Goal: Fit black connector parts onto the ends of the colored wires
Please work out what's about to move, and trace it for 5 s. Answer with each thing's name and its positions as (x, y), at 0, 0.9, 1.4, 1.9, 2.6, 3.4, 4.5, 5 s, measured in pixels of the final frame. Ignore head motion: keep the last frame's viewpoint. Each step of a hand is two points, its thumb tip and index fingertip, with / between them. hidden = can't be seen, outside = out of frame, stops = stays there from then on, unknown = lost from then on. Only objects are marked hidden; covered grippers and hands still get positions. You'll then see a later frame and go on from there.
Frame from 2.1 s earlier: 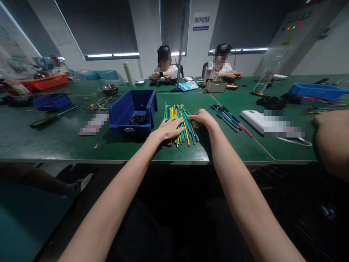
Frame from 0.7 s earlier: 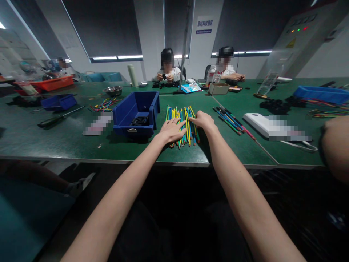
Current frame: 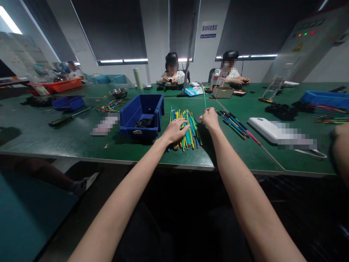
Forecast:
green and yellow wire: (206, 104) (198, 101) (188, 112) (193, 117) (193, 118) (197, 113) (198, 119) (199, 119)
left hand: (189, 126)/(189, 123) (149, 124)/(152, 119) (149, 126)/(153, 124) (150, 121)/(150, 121) (149, 116)/(148, 118) (173, 114)/(167, 124) (172, 118)/(174, 120) (171, 119)/(175, 120)
right hand: (204, 112)/(203, 111) (199, 105)/(198, 105) (190, 110)/(191, 119) (185, 113)/(190, 124) (186, 115)/(191, 125) (194, 104)/(195, 117) (191, 113)/(196, 118) (191, 113)/(197, 118)

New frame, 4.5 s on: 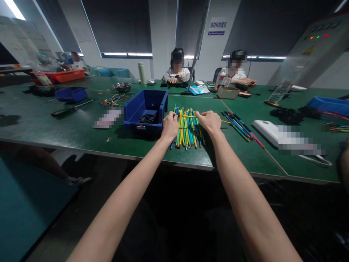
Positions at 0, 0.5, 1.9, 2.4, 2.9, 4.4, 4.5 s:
left hand: (176, 116)/(179, 118) (175, 117)/(179, 117) (179, 118)/(182, 125) (181, 117)/(181, 126) (181, 118)/(182, 122) (184, 119)/(187, 116) (181, 118)/(184, 114)

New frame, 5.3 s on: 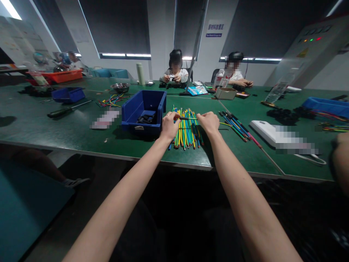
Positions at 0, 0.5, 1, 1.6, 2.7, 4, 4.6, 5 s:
right hand: (199, 115)/(200, 117) (197, 116)/(198, 118) (197, 116)/(198, 117) (199, 115)/(200, 117) (195, 114)/(197, 122) (189, 113)/(193, 120) (188, 114)/(191, 120) (187, 115)/(191, 121)

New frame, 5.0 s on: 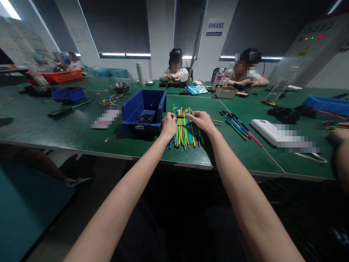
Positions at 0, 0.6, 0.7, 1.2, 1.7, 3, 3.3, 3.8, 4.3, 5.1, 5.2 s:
right hand: (187, 114)/(192, 121) (184, 117)/(191, 122) (184, 118)/(189, 121) (183, 122)/(183, 118) (183, 122)/(184, 119) (192, 113)/(192, 119) (190, 113)/(191, 119) (188, 116)/(189, 118) (188, 116)/(190, 119) (188, 114)/(191, 122) (188, 114)/(192, 122)

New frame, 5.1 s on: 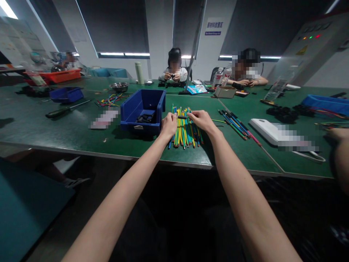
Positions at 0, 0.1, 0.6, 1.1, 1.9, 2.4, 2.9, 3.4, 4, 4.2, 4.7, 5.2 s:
green and yellow wire: (201, 119) (201, 119) (200, 118) (200, 118) (199, 118) (200, 117) (199, 118) (199, 117) (199, 118) (198, 118) (204, 108) (216, 118)
black connector sleeve: (182, 117) (182, 117) (182, 118) (181, 117) (179, 117) (180, 117) (179, 117) (178, 116) (178, 115) (179, 114) (193, 101) (207, 109)
left hand: (175, 114)/(177, 121) (176, 114)/(177, 121) (176, 114)/(177, 120) (174, 113)/(175, 119) (173, 113)/(175, 118) (174, 113)/(175, 119) (171, 113)/(173, 118) (171, 113)/(173, 118) (172, 111)/(173, 117) (170, 110)/(172, 116) (179, 119)/(180, 119) (183, 123)/(185, 123)
right hand: (187, 114)/(191, 122) (187, 113)/(191, 122) (191, 113)/(192, 122) (194, 112)/(196, 120) (197, 111)/(198, 118) (202, 111)/(202, 116) (206, 111)/(206, 117) (207, 108)/(207, 117) (194, 109)/(198, 120) (189, 115)/(199, 123) (200, 106)/(203, 114) (214, 115)/(215, 113)

